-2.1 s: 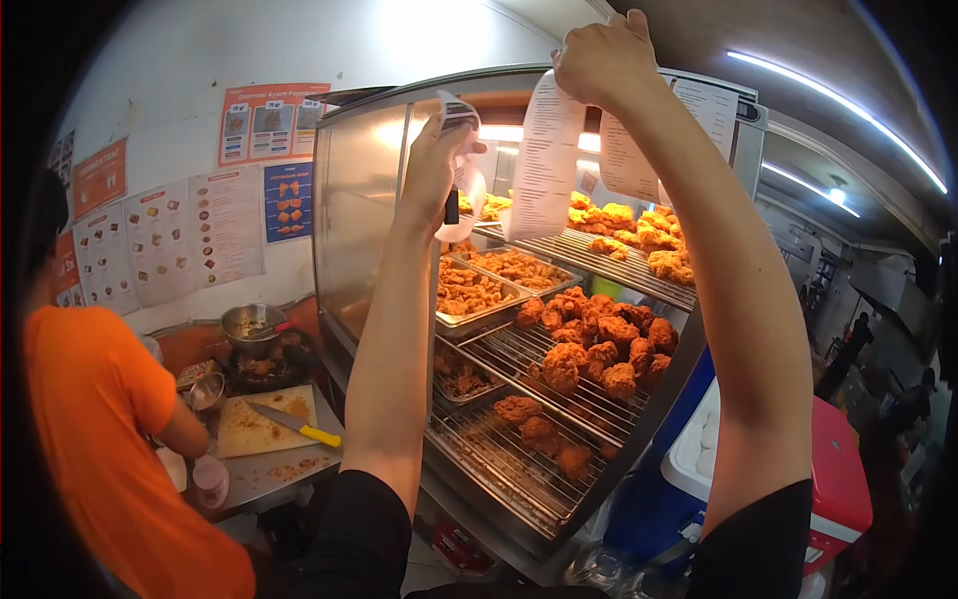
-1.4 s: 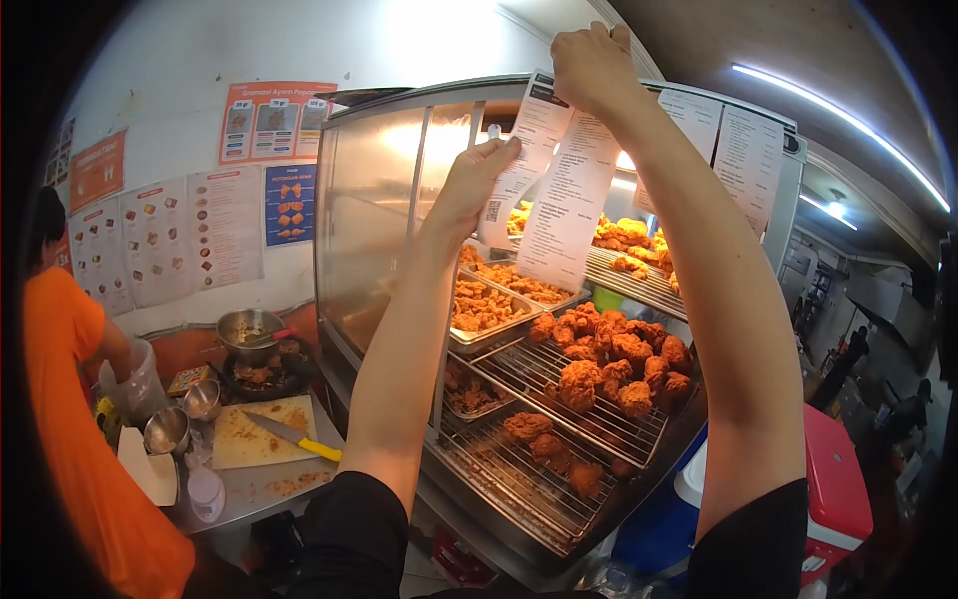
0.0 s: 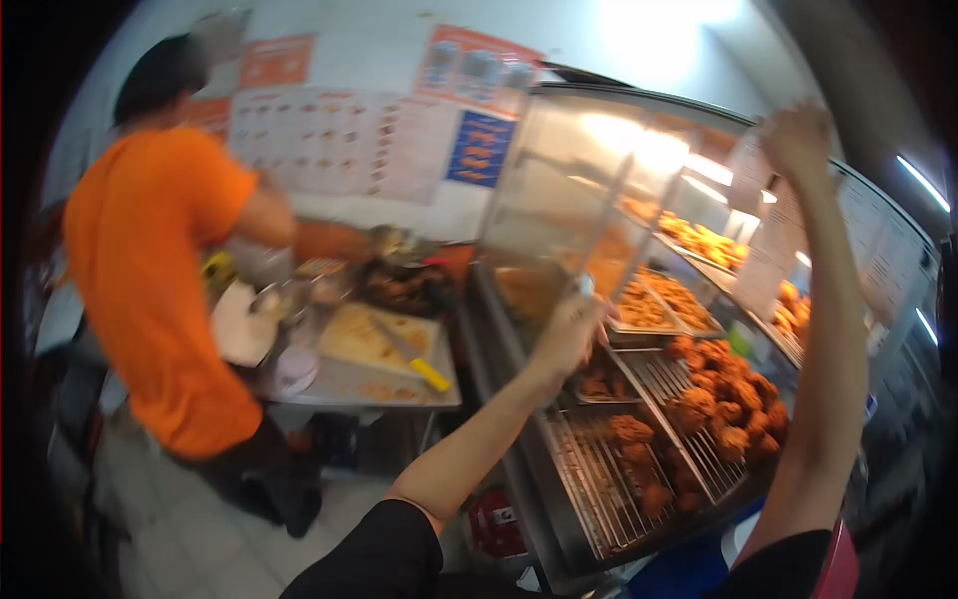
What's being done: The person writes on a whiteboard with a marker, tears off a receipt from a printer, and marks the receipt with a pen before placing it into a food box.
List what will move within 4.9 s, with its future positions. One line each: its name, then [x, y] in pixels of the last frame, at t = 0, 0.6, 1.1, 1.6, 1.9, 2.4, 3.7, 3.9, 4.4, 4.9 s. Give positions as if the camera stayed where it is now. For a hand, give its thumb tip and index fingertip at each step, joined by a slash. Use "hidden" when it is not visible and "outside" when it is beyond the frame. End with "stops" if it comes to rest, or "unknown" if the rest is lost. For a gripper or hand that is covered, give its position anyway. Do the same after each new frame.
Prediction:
white marker pen: [585, 288] outside outside hidden hidden hidden hidden hidden hidden hidden
left hand: [602, 306]/[611, 317] outside outside unknown
right hand: [760, 113]/[781, 115] [687, 138]/[717, 131] outside unknown

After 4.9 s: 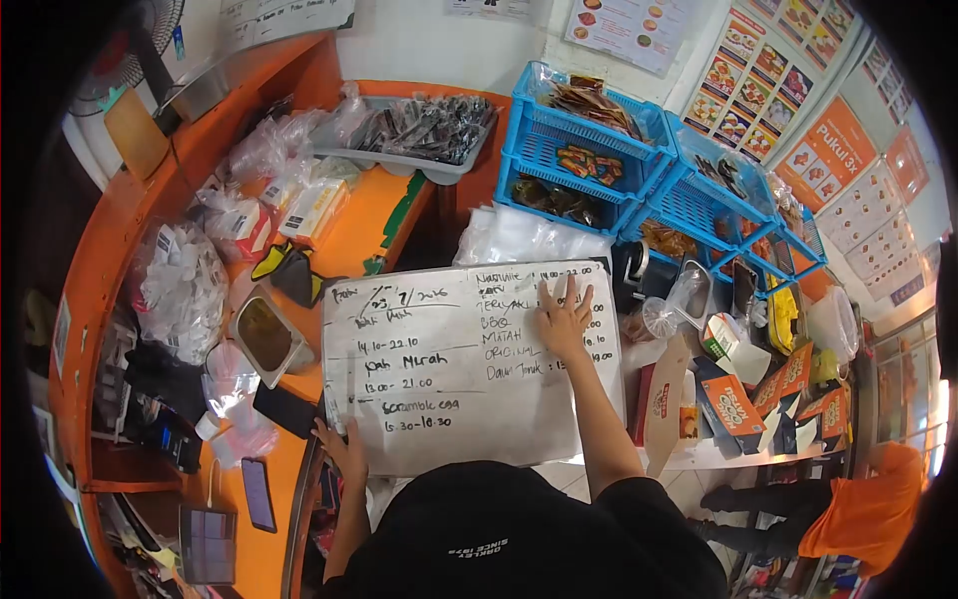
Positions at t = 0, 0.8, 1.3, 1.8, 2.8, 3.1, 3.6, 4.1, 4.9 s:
white marker pen: [335, 415] [329, 414] [354, 418] [504, 397] [575, 283] [572, 287] [570, 289] [577, 289] [579, 288]
left hand: [350, 418]/[323, 415] [348, 418]/[326, 412] [372, 416]/[368, 411] [476, 417]/[471, 401] [301, 409]/[307, 419] [300, 407]/[282, 406] stops
right hand: [540, 310]/[544, 283] [568, 303]/[572, 280] [541, 312]/[545, 287] [479, 393]/[486, 412] [552, 282]/[556, 276] [551, 286]/[556, 280] [549, 290]/[554, 280] [555, 287]/[559, 281] [561, 286]/[565, 278]

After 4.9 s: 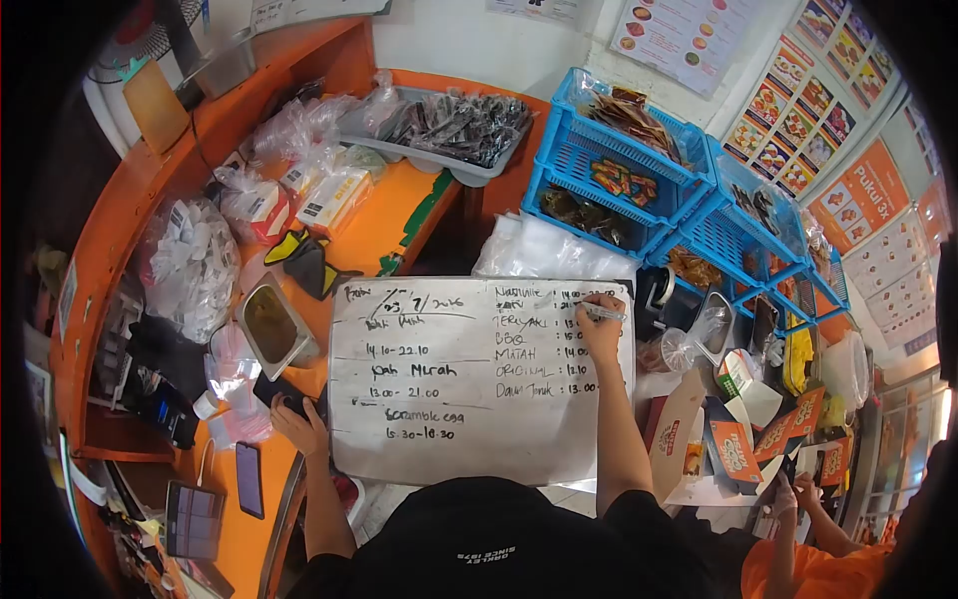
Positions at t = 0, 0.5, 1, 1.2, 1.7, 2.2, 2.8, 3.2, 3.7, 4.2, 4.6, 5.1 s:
white marker pen: [600, 311] [603, 312] [607, 315] [599, 319] [606, 317] [633, 315] [634, 316] [636, 314] [638, 316] [641, 316] [532, 389] [486, 439]
black marker cap: hidden hidden hidden hidden hidden hidden hidden hidden hidden hidden [429, 412] [446, 442]
right hand: [582, 307]/[587, 300] [587, 307]/[593, 301] [590, 309]/[596, 304] [579, 313]/[583, 308] [582, 312]/[588, 306] [606, 306]/[613, 300] [611, 307]/[617, 302] [613, 305]/[619, 301] [616, 306]/[623, 301] [622, 305]/[630, 300] [529, 376]/[510, 373] [473, 421]/[460, 430]

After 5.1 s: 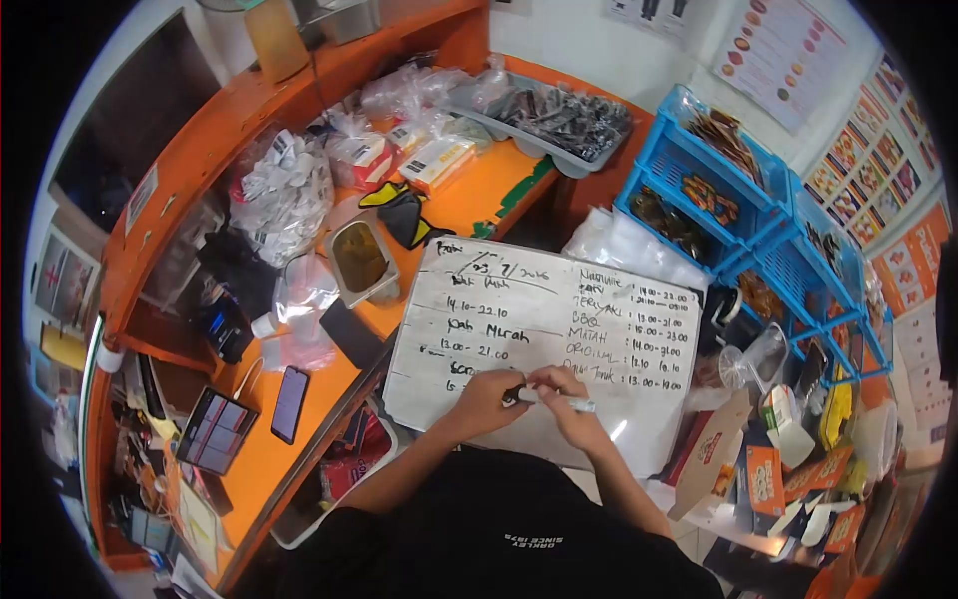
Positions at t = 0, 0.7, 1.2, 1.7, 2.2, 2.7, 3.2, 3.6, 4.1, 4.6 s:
white marker pen: [551, 400] [417, 355] [405, 359] [408, 356] [408, 357] [410, 358] [412, 358] stops
black marker cap: [510, 397] [397, 355] hidden hidden hidden hidden hidden hidden hidden hidden
left hand: [530, 399]/[521, 389] [403, 356]/[403, 347] stops
right hand: [546, 377]/[530, 385] [441, 270]/[445, 244] [432, 266]/[435, 241] [444, 269]/[448, 241] [446, 273]/[451, 246] [447, 284]/[452, 256] [491, 291]/[504, 265] [473, 281]/[485, 253] [467, 289]/[479, 263] [467, 292]/[480, 264]

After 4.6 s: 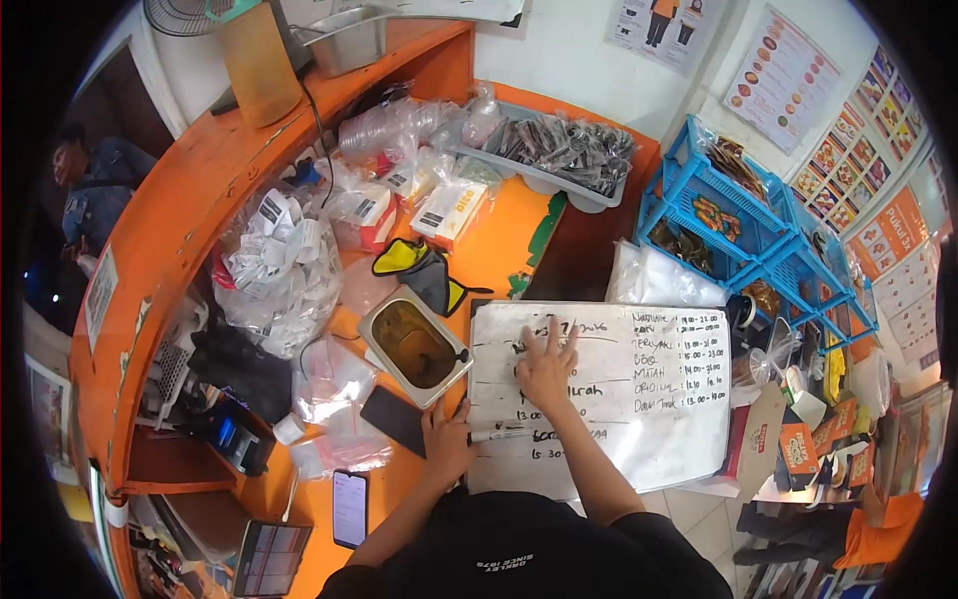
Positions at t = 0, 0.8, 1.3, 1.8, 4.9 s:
right hand: [532, 357]/[539, 325] [535, 358]/[541, 328] [528, 365]/[533, 335] [566, 355]/[575, 329] unknown

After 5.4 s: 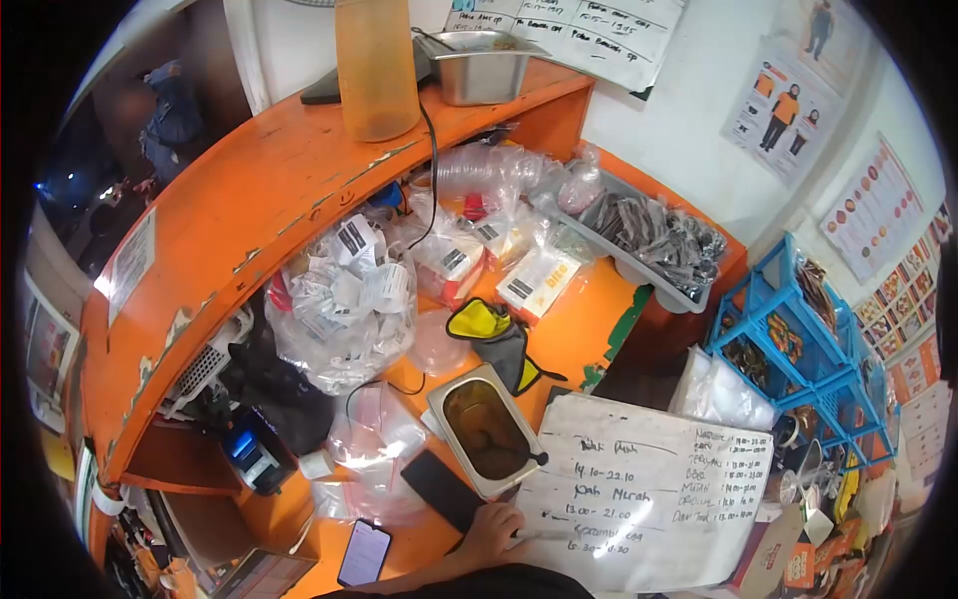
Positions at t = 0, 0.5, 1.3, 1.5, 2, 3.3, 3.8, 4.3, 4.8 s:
white marker pen: hidden [582, 553] [740, 522] [666, 465] [601, 417] [595, 420] [593, 425] [596, 426] [604, 429]

